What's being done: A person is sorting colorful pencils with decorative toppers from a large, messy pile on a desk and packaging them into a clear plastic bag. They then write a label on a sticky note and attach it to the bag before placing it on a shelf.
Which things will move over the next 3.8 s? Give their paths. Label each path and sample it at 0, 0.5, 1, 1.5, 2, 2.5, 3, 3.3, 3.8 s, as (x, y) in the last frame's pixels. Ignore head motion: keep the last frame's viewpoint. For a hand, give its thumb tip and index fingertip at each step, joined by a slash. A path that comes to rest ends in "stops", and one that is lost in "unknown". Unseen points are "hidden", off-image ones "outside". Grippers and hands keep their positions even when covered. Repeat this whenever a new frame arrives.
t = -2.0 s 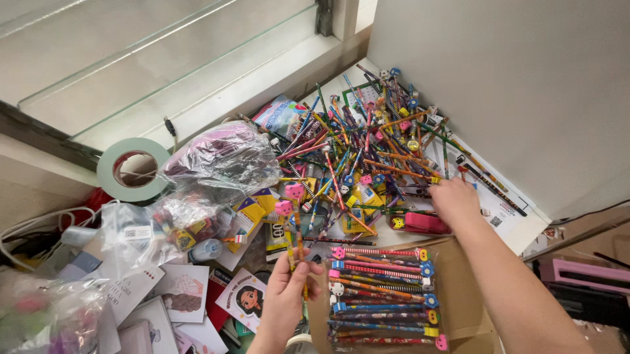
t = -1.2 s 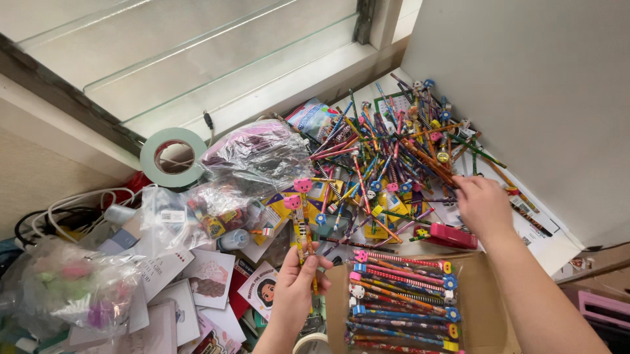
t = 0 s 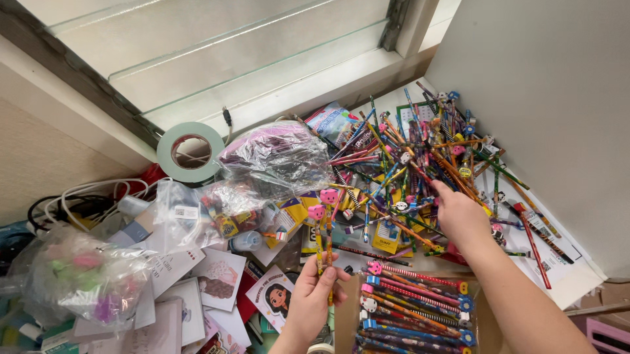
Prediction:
dark green pencil with small white topper: hidden hidden hidden hidden (450, 154) (467, 178) hidden hidden hidden
right hand: (445, 205)/(436, 186) (419, 220)/(416, 208) (426, 210)/(436, 195) (373, 190)/(362, 173) (432, 177)/(426, 173) (460, 188)/(448, 186) (380, 192)/(380, 197) (383, 204)/(386, 210) (449, 185)/(453, 186)

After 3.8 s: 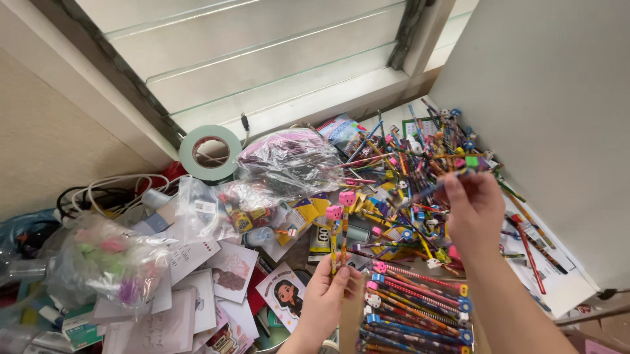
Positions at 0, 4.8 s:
yellow pencil with pink topper: (334, 250) (503, 314)
orange pencil with pink topper: (345, 244) (516, 325)
left hand: (345, 272)/(353, 263) (374, 180)/(375, 176)
right hand: (454, 187)/(457, 188) (486, 348)/(479, 333)

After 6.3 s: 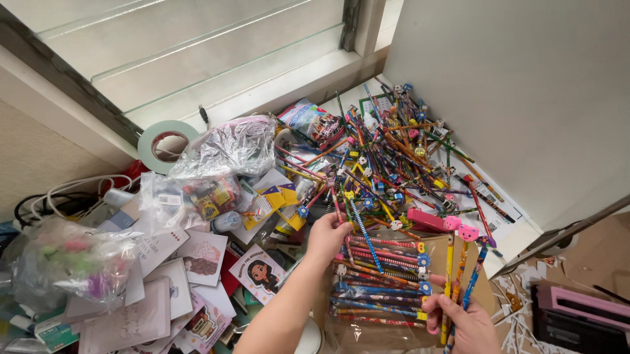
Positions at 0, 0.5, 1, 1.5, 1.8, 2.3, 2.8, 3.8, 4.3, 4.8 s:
yellow pencil with pink topper: (448, 277) (443, 275) (433, 272) (429, 275) (432, 279) (437, 281) (447, 279) (512, 300) (503, 340) outside
orange pencil with pink topper: (459, 279) (452, 277) (442, 274) (439, 278) (439, 279) (444, 280) (453, 279) (523, 304) (513, 350) outside
blue pencil with purple topper: (471, 282) (465, 283) (455, 279) (447, 281) (449, 282) (456, 282) (466, 279) (540, 315) outside outside
pink-red pencil with white topper: (339, 214) (353, 226) (412, 266) (417, 272) (424, 274) (429, 273) (438, 270) (506, 287) (492, 325) outside
green pencil with white topper: hidden hidden hidden hidden hidden hidden hidden hidden (332, 240) outside
blue striped pencil with yellow topper: (365, 234) (365, 234) (365, 234) (365, 234) (365, 234) (363, 210) (408, 197) (405, 214) hidden hidden
left hand: (351, 229)/(349, 225) (359, 244)/(368, 231) (417, 287)/(426, 274) (419, 288)/(429, 266) (396, 260)/(392, 247) (385, 237)/(375, 242) (404, 211)/(403, 199) (336, 148)/(344, 147) (337, 258)/(336, 250) outside
right hand: (442, 300)/(431, 284) (438, 296)/(426, 280) (429, 296)/(422, 276) (421, 298)/(416, 281) (423, 300)/(416, 286) (429, 299)/(422, 285) (436, 296)/(431, 281) (496, 320)/(491, 301) outside/(483, 346) outside

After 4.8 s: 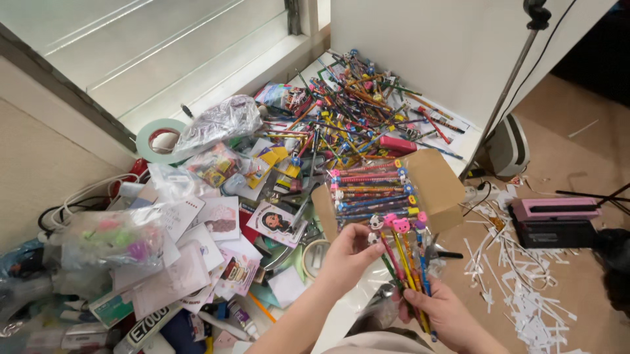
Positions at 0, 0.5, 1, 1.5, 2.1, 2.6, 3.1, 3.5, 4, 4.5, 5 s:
yellow pencil with pink topper: (405, 267) (389, 310) (360, 289) (351, 296) (356, 282) (360, 280) (357, 285) (354, 282) (358, 289) (361, 285) (373, 288)
orange pencil with pink topper: (412, 269) (395, 313) (363, 289) (353, 300) (359, 285) (362, 284) (359, 287) (358, 283) (364, 288) (464, 299) (385, 241)
blue pencil with purple topper: (425, 271) (412, 319) (419, 346) (405, 320) (392, 260) (382, 215) (378, 210) (386, 217) stops
pink-red pencil with white topper: (393, 264) (385, 319) (356, 294) (356, 302) (361, 286) (365, 286) (364, 290) (361, 283) (363, 286) (371, 279) (376, 287)
green pencil with white topper: (388, 267) (387, 329) (369, 317) (351, 306) (357, 292) (357, 290) (354, 294) (349, 288) (355, 291) (352, 294) (363, 296)
left hand: (383, 251)/(372, 244) (406, 318)/(418, 319) (370, 303)/(364, 296) (355, 289)/(359, 297) (360, 293)/(364, 290) (371, 278)/(365, 289) (364, 298)/(365, 291) (370, 296)/(365, 286) (371, 299)/(370, 291) (378, 291)/(371, 287) (386, 299)/(378, 293)
right hand: (407, 296)/(401, 296) (405, 342)/(395, 340) outside (414, 336)/(403, 315) (393, 251)/(388, 251) (384, 225)/(394, 217) (379, 237)/(389, 214) (405, 303)/(399, 295) (395, 288)/(390, 284) (496, 322)/(486, 314) (414, 266)/(409, 264)

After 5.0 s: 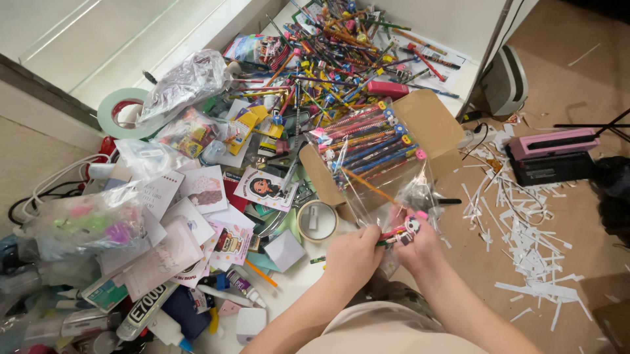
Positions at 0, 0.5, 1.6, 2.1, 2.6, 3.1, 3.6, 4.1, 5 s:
yellow pencil with pink topper: (369, 241) (385, 213) (395, 191) (401, 219) (409, 219) (406, 211) (409, 216) (405, 212) (392, 206)
orange pencil with pink topper: (379, 193) (376, 182) (373, 188) (362, 157) (369, 157) (369, 156) (368, 149) (363, 134) (368, 142)
pink-red pencil with white topper: (372, 240) (386, 212) (396, 193) (404, 220) (409, 222) (409, 213) (411, 217) (408, 214) (395, 207)
green pencil with white topper: (359, 250) (375, 221) (382, 196) (389, 221) (393, 223) (393, 213) (396, 219) (391, 215) (380, 211)
left hand: (383, 250)/(374, 246) (396, 213)/(399, 205) (407, 201)/(397, 188) (401, 216)/(408, 212) (409, 219)/(410, 215) (412, 198)/(410, 185) (407, 210)/(408, 220) (402, 205)/(404, 216) (392, 200)/(392, 210)
right hand: (411, 214)/(405, 213) (417, 208)/(402, 199) (411, 199)/(397, 197) (391, 161)/(380, 163) (397, 154)/(394, 152) (387, 192)/(404, 172) (383, 177)/(392, 164) (396, 174)/(385, 152) (361, 188)/(369, 160)

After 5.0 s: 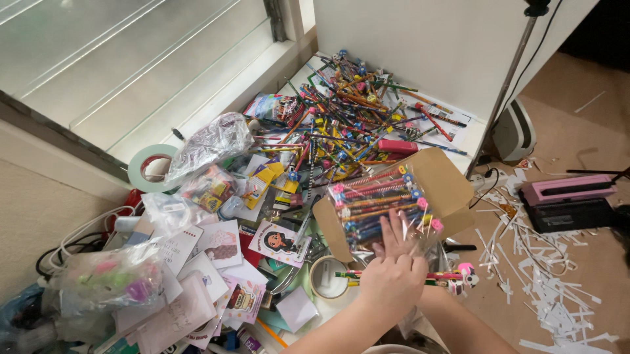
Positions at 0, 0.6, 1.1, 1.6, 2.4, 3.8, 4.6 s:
yellow pencil with pink topper: (409, 276) (396, 280) (410, 297) (500, 297) (406, 250) (388, 245) (377, 233)
orange pencil with pink topper: (384, 210) (369, 194) (368, 199) stops
pink-red pencil with white topper: (413, 277) (399, 281) (409, 302) (391, 304) (377, 284) (384, 301) (391, 280)
green pencil with white topper: (398, 280) (383, 282) (399, 303) (379, 313) (366, 291) (372, 307) (380, 284)
clear plastic bag of arranged pencils: (382, 210) (371, 201) (373, 210) (373, 210) (375, 209) (377, 215) (366, 202)
left hand: (410, 269)/(410, 281) (396, 276)/(401, 275) (426, 314)/(410, 310) (415, 318)/(389, 315) (369, 280)/(372, 291) (382, 301)/(384, 308) (399, 273)/(400, 277)
right hand: (376, 247)/(385, 221) (369, 230)/(383, 204) (437, 306)/(426, 293) (529, 297)/(510, 297) (386, 258)/(387, 252) (377, 256)/(380, 248) (376, 255)/(378, 238)

